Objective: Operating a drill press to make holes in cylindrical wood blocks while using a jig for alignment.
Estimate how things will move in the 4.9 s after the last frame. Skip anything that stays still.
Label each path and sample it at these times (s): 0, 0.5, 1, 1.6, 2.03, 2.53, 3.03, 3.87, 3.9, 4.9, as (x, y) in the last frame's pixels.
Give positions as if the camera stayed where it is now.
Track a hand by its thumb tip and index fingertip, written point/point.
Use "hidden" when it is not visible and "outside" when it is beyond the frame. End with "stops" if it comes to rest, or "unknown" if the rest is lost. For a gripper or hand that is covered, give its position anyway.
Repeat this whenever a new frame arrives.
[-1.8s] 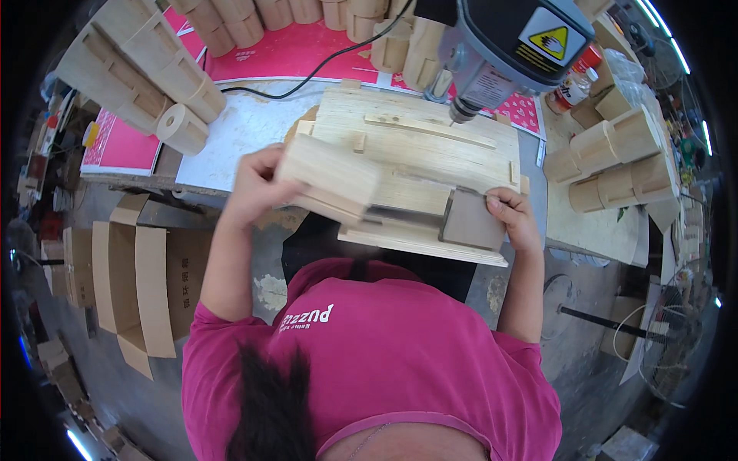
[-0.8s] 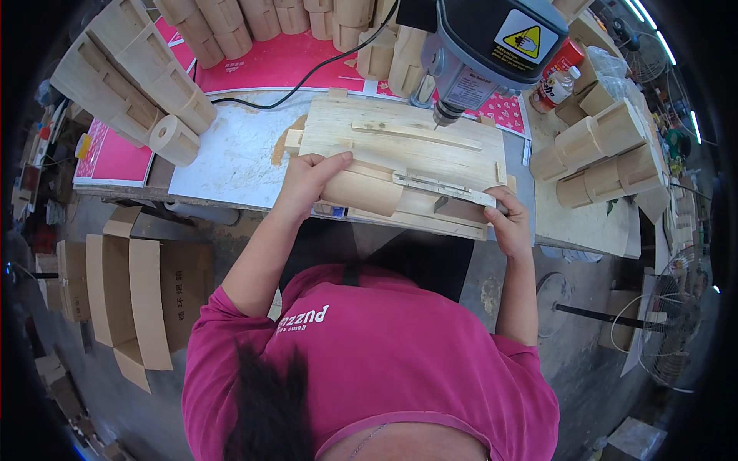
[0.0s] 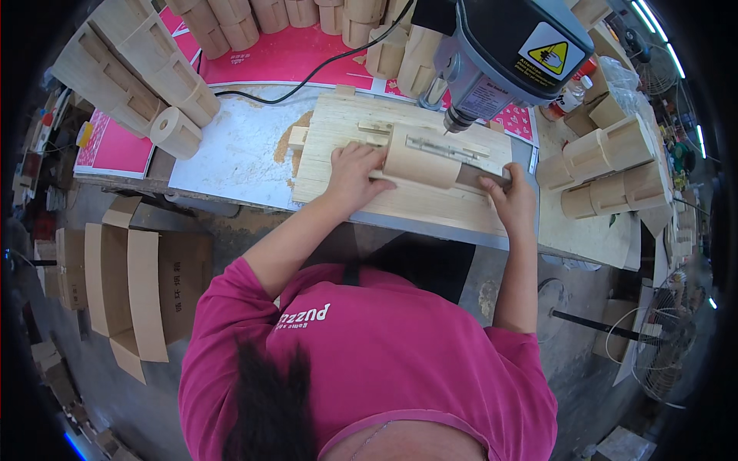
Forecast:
grooved wooden cylinder block: (422, 158) (412, 146) (412, 149) (415, 150) (438, 151) (439, 151) (435, 150) (324, 181) (301, 182) (402, 191)
wood and metal alignment jig: (461, 176) (454, 164) (454, 165) (457, 166) (477, 170) (478, 170) (475, 168) (432, 228) (434, 230) (450, 210)
drill press feed lever: hidden hidden (562, 98) (521, 131) (526, 132) (531, 132) (549, 117) hidden hidden hidden
left hand: (390, 188)/(387, 155) (381, 177)/(384, 148) (382, 177)/(384, 152) (381, 177)/(382, 152) (408, 180)/(409, 152) (407, 180)/(410, 150) (404, 179)/(405, 148) (295, 194)/(289, 182) (281, 187)/(277, 178) (375, 194)/(372, 180)
right hand: (481, 179)/(505, 170) (549, 115)/(561, 95) (582, 75)/(576, 82) (511, 156)/(507, 148) (569, 27)/(560, 32) (529, 155)/(520, 153) (560, 117)/(555, 112) (475, 209)/(472, 202) (472, 213)/(469, 207) (483, 210)/(487, 194)

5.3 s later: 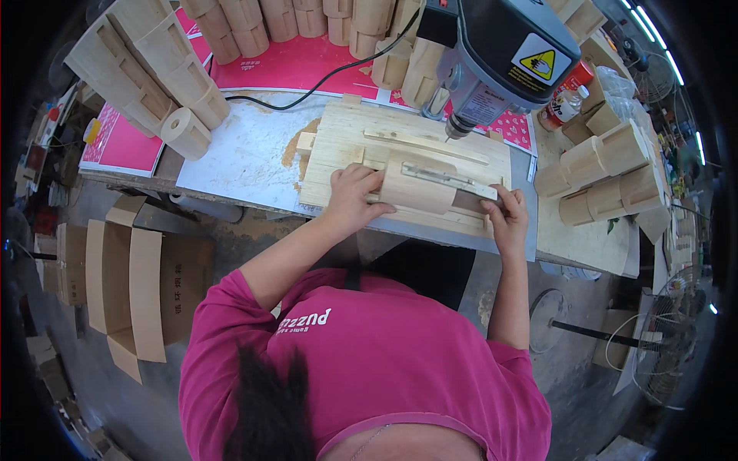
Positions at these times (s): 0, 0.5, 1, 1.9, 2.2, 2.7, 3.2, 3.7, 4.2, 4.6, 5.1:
grooved wooden cylinder block: (417, 187) (419, 153) (422, 154) (420, 154) (444, 158) (442, 159) (440, 158) (431, 164) (325, 200) (201, 154) (159, 120)
wood and metal alignment jig: (459, 204) (459, 171) (463, 174) (459, 172) (481, 177) (479, 176) (479, 175) (473, 178) (414, 233) (427, 251) (424, 248)
drill press feed lever: hidden hidden hidden (552, 106) (539, 119) (520, 137) (555, 100) hidden hidden hidden hidden
left hand: (390, 210)/(388, 175) (390, 180)/(385, 154) (389, 179)/(386, 155) (394, 181)/(391, 155) (413, 183)/(411, 157) (412, 185)/(411, 159) (410, 182)/(408, 158) (404, 193)/(402, 169) (296, 200)/(299, 190) (178, 167)/(212, 151) (161, 114)/(144, 122)
right hand: (482, 203)/(492, 186) (492, 172)/(498, 153) (572, 53)/(565, 50) (570, 94)/(566, 99) (565, 42)/(566, 42) (512, 165)/(505, 161) (576, 82)/(568, 82) (495, 173)/(498, 155) (458, 208)/(450, 211) (460, 217)/(457, 220) (460, 218)/(459, 218)

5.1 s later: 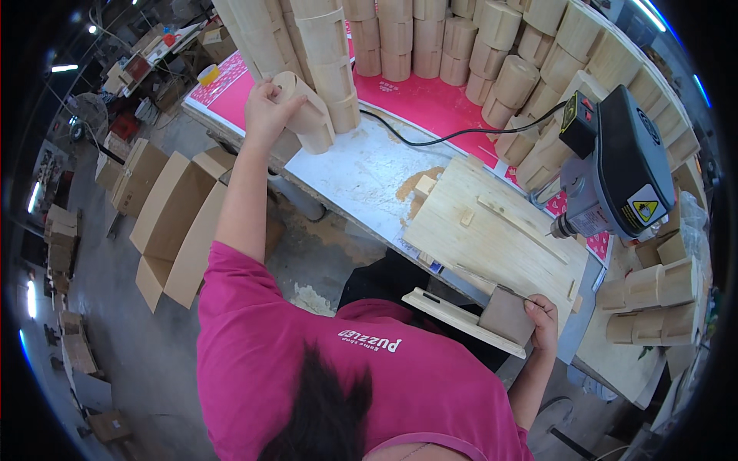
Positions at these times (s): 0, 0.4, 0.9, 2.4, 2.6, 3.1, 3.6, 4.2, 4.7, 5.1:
grooved wooden cylinder block: hidden hidden hidden (445, 247) (450, 247) (471, 257) (492, 268) (524, 241) (512, 238) (513, 235)
wood and metal alignment jig: (487, 319) (487, 320) (488, 319) (517, 293) (516, 291) (516, 291) (521, 294) (549, 268) (540, 264) (539, 262)
left hand: (301, 98)/(280, 97) (312, 88)/(293, 80) (417, 92)/(401, 71) (470, 235)/(476, 216) (475, 245)/(480, 228) (512, 222)/(512, 223) (467, 252)/(467, 241) (488, 256)/(498, 226) (477, 250)/(486, 225) (479, 249)/(488, 223)
right hand: (527, 304)/(526, 303) (524, 308)/(524, 305) (522, 308)/(522, 306) (546, 305)/(550, 294) (548, 302)/(553, 289) (546, 301)/(551, 289) (535, 300)/(554, 291) (561, 274)/(576, 265) (623, 250)/(632, 235) (668, 196)/(660, 187)

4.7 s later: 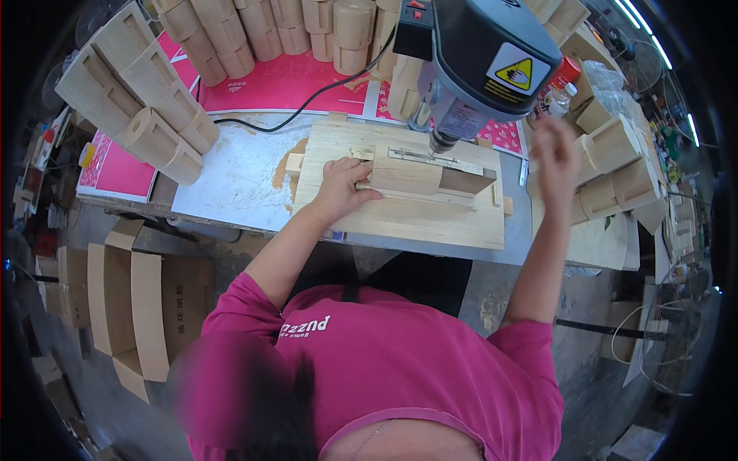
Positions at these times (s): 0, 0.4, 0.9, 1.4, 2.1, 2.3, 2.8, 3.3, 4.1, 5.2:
grooved wooden cylinder block: (407, 172) (407, 168) (402, 174) (415, 172) (430, 173) (427, 172) (432, 172) (435, 174) (313, 208) (416, 176)
wood and metal alignment jig: (449, 184) (447, 183) (442, 186) (455, 186) (468, 188) (463, 185) (472, 190) (476, 189) (440, 262) (456, 194)
drill press feed lever: hidden (543, 89) (500, 151) (531, 112) (517, 139) (497, 142) (541, 100) hidden hidden hidden
left hand: (376, 199)/(374, 171) (378, 197)/(375, 168) (374, 199)/(373, 177) (386, 199)/(385, 173) (400, 199)/(400, 175) (399, 199)/(397, 173) (403, 199)/(398, 171) (412, 200)/(402, 178) (284, 179)/(281, 199) (390, 210)/(384, 169)
right hand: (530, 134)/(536, 116) (558, 59)/(546, 54) (488, 182)/(489, 170) (548, 92)/(546, 102) (523, 162)/(514, 162) (485, 177)/(483, 167) (558, 71)/(551, 78) (494, 178)/(498, 161) (485, 246)/(485, 236) (469, 193)/(479, 180)

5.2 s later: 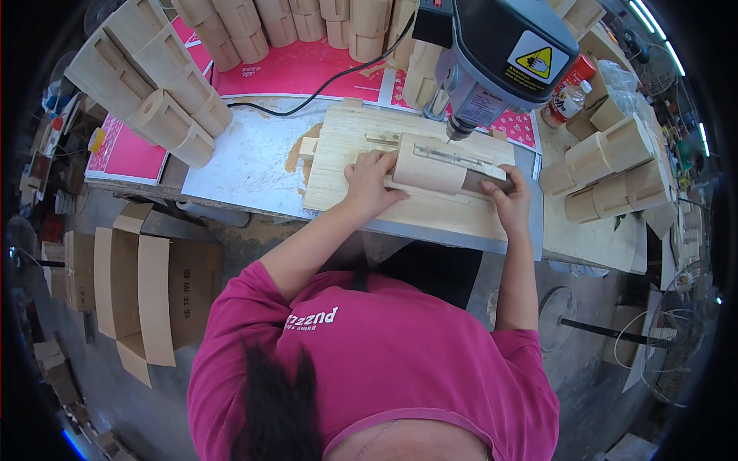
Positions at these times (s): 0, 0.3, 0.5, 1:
grooved wooden cylinder block: (430, 165) (424, 153) stops
wood and metal alignment jig: (469, 184) (464, 171) stops
left hand: (403, 198)/(398, 156) (397, 185)/(393, 147) stops
right hand: (483, 185)/(493, 172) (476, 171)/(488, 156) (480, 169)/(492, 151) (563, 45)/(558, 48)

